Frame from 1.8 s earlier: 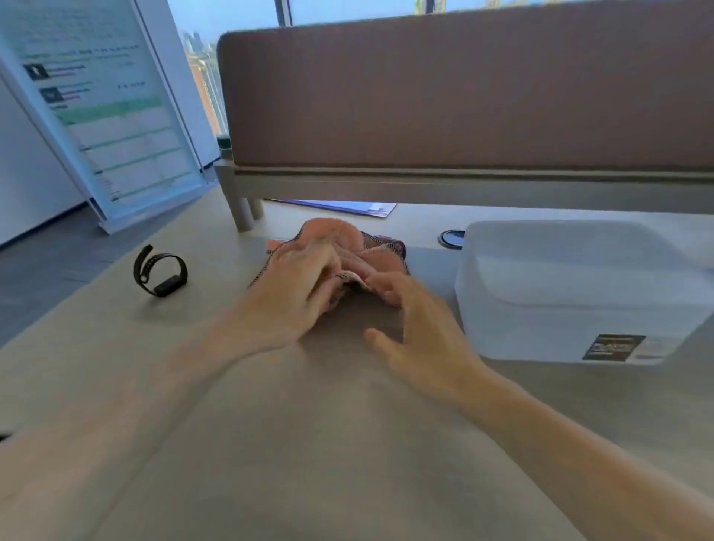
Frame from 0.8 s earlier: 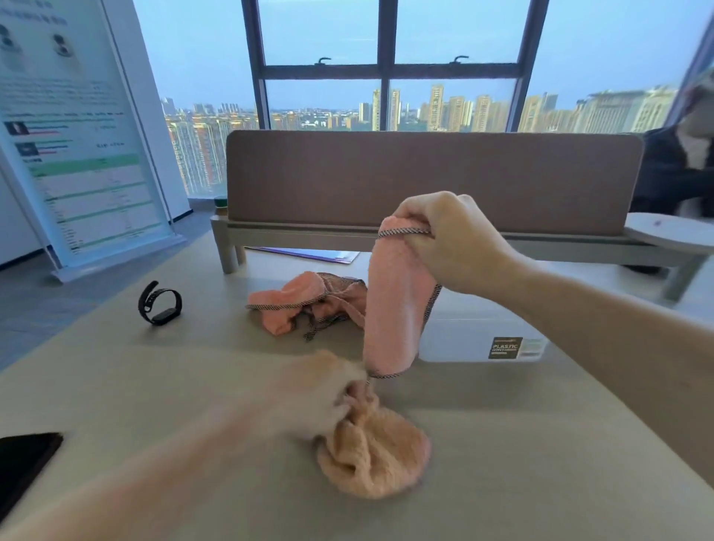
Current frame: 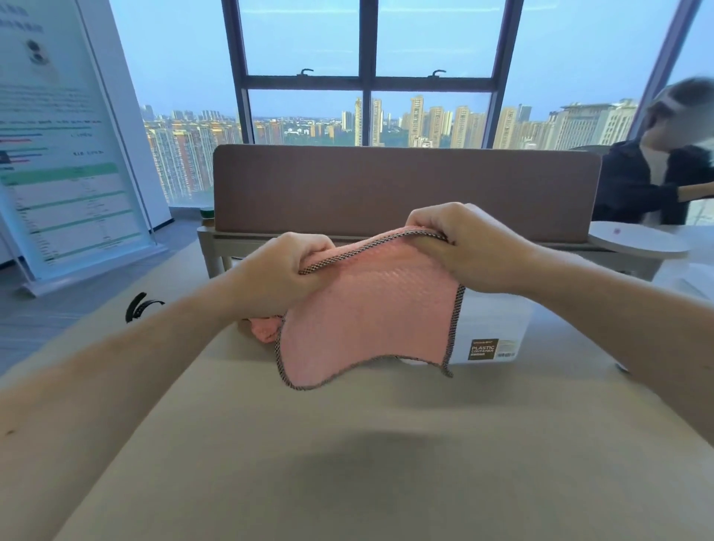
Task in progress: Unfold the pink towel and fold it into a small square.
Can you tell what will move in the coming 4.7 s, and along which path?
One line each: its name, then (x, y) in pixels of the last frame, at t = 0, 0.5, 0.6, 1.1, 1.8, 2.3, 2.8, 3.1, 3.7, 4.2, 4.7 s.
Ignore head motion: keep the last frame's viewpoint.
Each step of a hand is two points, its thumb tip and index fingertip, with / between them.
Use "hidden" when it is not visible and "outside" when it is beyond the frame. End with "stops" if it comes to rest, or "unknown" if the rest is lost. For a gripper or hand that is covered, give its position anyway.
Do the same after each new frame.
light pink towel: (370, 307) (357, 414) (354, 473) (350, 509) (353, 453) (355, 446) (353, 451) (346, 453) (348, 448) (350, 450) (362, 450)
orange towel: (322, 350) (303, 300) stops
left hand: (340, 270)/(336, 278) (265, 463)/(308, 435) outside/(300, 522) (251, 508)/(259, 517) (271, 411)/(265, 420) (269, 416)/(267, 420) (341, 429)/(350, 401) (334, 410)/(335, 408) (328, 400)/(329, 401) (335, 409)/(331, 364) (331, 421)/(338, 377)
right hand: (406, 236)/(417, 258) (484, 430)/(444, 408) (474, 536)/(432, 509) (457, 500)/(456, 511) (419, 408)/(426, 413) (419, 400)/(423, 404) (360, 442)/(366, 398) (351, 462)/(361, 393) (358, 421)/(359, 387) (368, 410)/(371, 360) (421, 419)/(421, 405)

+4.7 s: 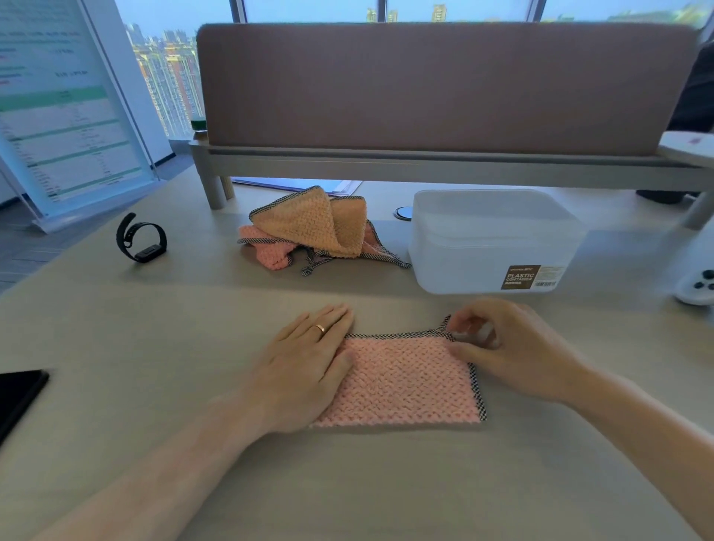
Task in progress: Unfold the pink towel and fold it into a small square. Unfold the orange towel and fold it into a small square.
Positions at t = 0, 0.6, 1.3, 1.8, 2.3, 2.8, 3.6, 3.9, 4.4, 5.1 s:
light pink towel: (385, 379) (392, 385) (357, 362) (420, 379) (445, 370) (457, 361) (516, 336) (549, 347) stops
orange towel: (312, 222) (312, 222) (312, 222) (312, 222) (312, 222) (312, 222) (334, 194) (377, 232) (378, 269) (324, 329)
left hand: (350, 348)/(356, 304) (417, 324)/(424, 323) (329, 311)/(323, 307) (462, 328)/(450, 355) (445, 379)/(440, 323) (467, 363)/(455, 305) (331, 131)/(331, 138) (359, 85)/(371, 99) (292, 161)/(295, 166) (325, 135)/(357, 151)
right hand: (450, 349)/(450, 334) (445, 334)/(451, 332) (359, 369)/(367, 312) (446, 361)/(454, 377) (450, 347)/(446, 311) (445, 352)/(453, 314) (501, 321)/(506, 268) (431, 176)/(387, 208) (436, 260)/(447, 197) (443, 277)/(327, 301)

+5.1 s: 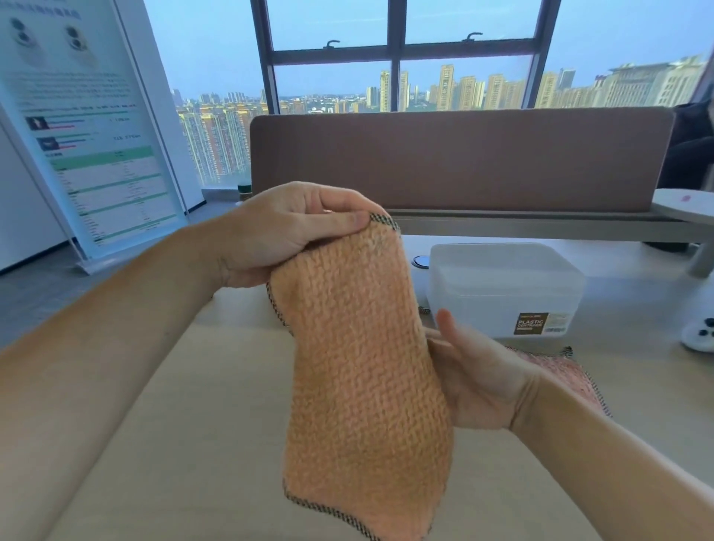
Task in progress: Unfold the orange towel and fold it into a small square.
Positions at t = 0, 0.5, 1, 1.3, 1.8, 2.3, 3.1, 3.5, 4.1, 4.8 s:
orange towel: (363, 368) (383, 329) (376, 409) (364, 443) (366, 439) (366, 418) (364, 399) (366, 383) (369, 381) (356, 375)
left hand: (364, 223)/(387, 233) (318, 254)/(311, 259) (328, 283)/(311, 296) (364, 351)/(356, 317) (352, 374)/(348, 335) (308, 462)/(309, 464) (290, 372)/(294, 385) (308, 355)/(299, 358) (309, 339)/(305, 338) (325, 331)/(319, 326)
right hand: (453, 332)/(367, 346) (468, 295)/(478, 304) (444, 315)/(449, 301) (387, 361)/(391, 330) (404, 404)/(397, 353) (469, 484)/(436, 475) (444, 378)/(448, 400) (425, 357)/(428, 356) (432, 350)/(432, 342) (356, 377)/(374, 329)

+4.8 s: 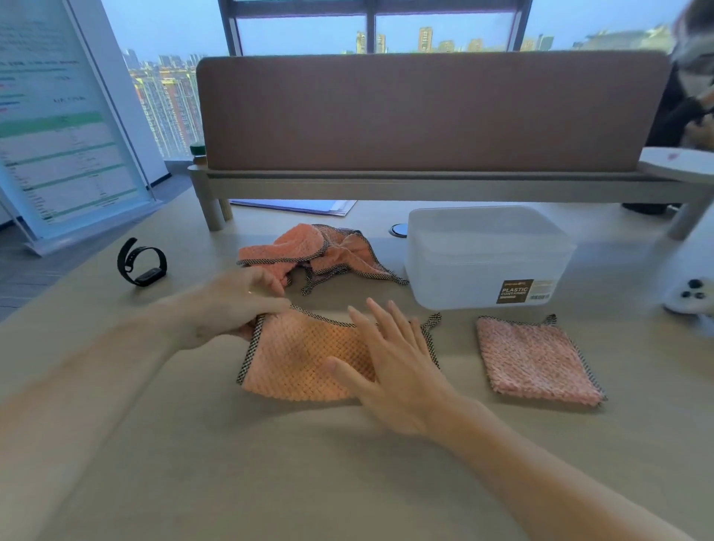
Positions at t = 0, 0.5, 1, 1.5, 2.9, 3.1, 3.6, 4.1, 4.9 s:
orange towel: (329, 355) (382, 360) (390, 360) (399, 361) (382, 361) (386, 362) (436, 316) (545, 332) (545, 354)
left hand: (293, 307)/(287, 302) (412, 315)/(405, 323) (405, 321)/(404, 320) (419, 302)/(399, 323) (363, 333)/(343, 303) (379, 332)/(347, 322) (442, 277)/(454, 278) (521, 289)/(494, 279) (523, 312)/(498, 292)
right hand: (328, 358)/(349, 303) (399, 346)/(410, 360) (415, 354)/(432, 384) (438, 348)/(440, 368) (403, 346)/(399, 303) (398, 359)/(397, 313) (444, 322)/(458, 264) (572, 316)/(597, 274) (570, 337)/(592, 289)

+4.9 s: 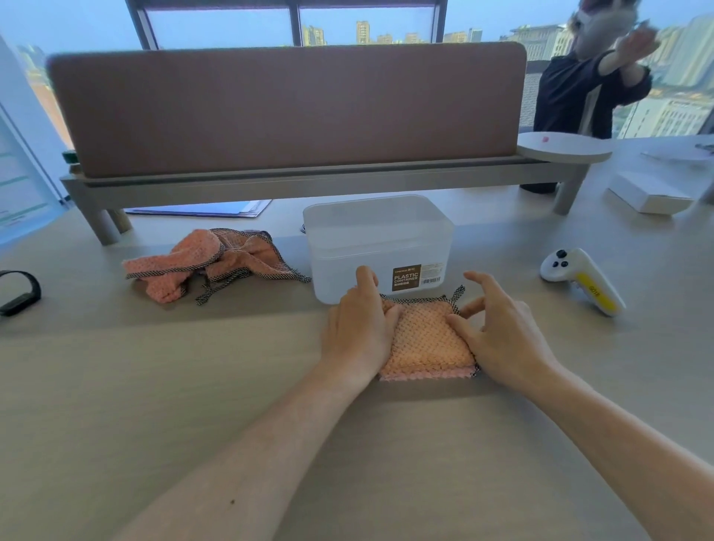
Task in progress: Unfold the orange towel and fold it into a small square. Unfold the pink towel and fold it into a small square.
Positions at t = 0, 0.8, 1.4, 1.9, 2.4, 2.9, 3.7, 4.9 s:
orange towel: (426, 336) (387, 334) (414, 337) stops
coral pink towel: (174, 263) (195, 248) (199, 172) (226, 338) (184, 257) (200, 452) (223, 435) (223, 399)
left hand: (402, 298)/(378, 281) (191, 265)/(196, 242) (163, 117)/(180, 137) (208, 277)/(201, 299) (41, 169)/(42, 166) outside/(102, 540) (166, 386)/(169, 325) (112, 443)/(111, 425)
right hand: (446, 317)/(464, 270) (364, 324)/(374, 277) (246, 217)/(264, 162) (250, 235)/(292, 270) (269, 153)/(293, 202) (308, 503)/(255, 452) (227, 393)/(236, 328) (308, 371)/(310, 392)

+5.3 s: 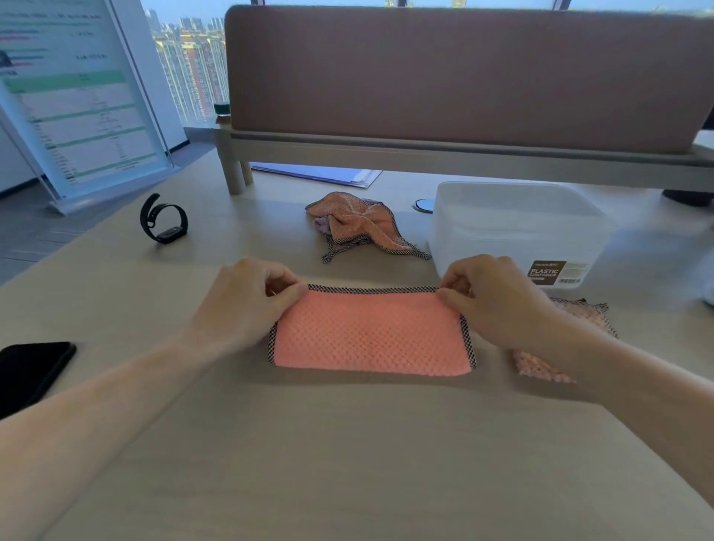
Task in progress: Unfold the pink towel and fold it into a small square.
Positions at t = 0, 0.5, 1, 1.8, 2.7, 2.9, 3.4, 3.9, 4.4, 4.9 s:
coral pink towel: (371, 331) (376, 331) (377, 331) (347, 329) (405, 331) (409, 332) (413, 334) (413, 334) (418, 335) (428, 337)
left hand: (306, 286)/(306, 294) (319, 292)/(315, 294) (365, 311)/(367, 273) (304, 316)/(288, 316) (416, 294)/(412, 289) (424, 291)/(423, 287) (412, 299)/(413, 294) (414, 284)/(411, 284) (424, 281)/(429, 280) (427, 286)/(434, 271)
right hand: (439, 290)/(438, 297) (438, 299)/(442, 303) (375, 297)/(376, 278) (335, 358)/(351, 295) (446, 318)/(447, 324) (450, 320)/(458, 329) (448, 326)/(452, 317) (447, 321)/(458, 312) (454, 315)/(462, 313) (460, 319)/(463, 292)

